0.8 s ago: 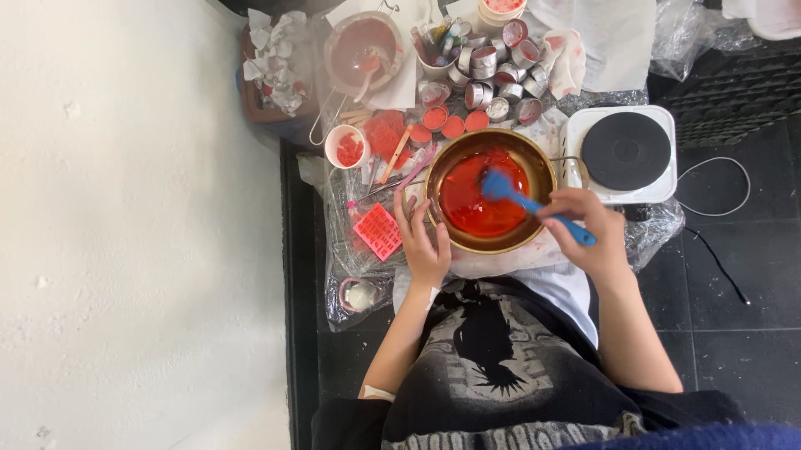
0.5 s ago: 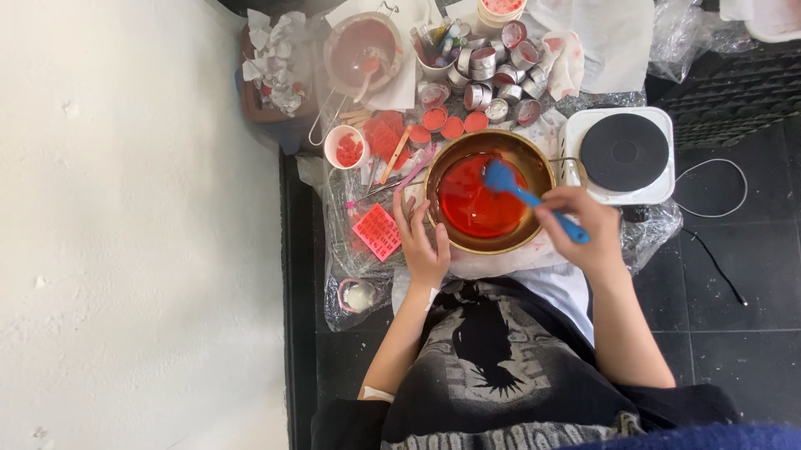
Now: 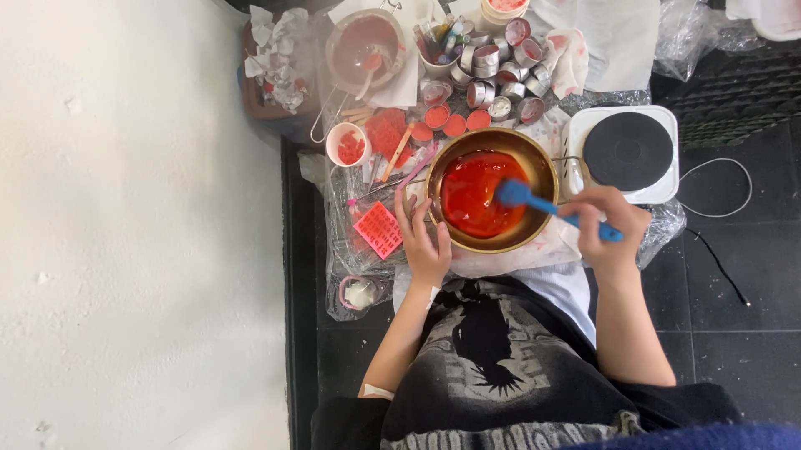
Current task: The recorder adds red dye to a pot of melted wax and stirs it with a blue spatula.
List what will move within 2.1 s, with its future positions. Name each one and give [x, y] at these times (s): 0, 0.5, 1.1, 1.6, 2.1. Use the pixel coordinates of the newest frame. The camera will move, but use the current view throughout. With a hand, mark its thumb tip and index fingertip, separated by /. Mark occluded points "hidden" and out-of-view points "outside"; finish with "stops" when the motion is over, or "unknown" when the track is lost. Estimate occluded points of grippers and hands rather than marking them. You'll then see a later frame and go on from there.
blue spatula: [551, 207] [536, 225] [533, 223] [533, 193] [545, 216]
right hand: [577, 202]/[567, 199] [571, 209]/[557, 209] [569, 205]/[549, 205] [564, 189]/[551, 179] [581, 189]/[559, 194]

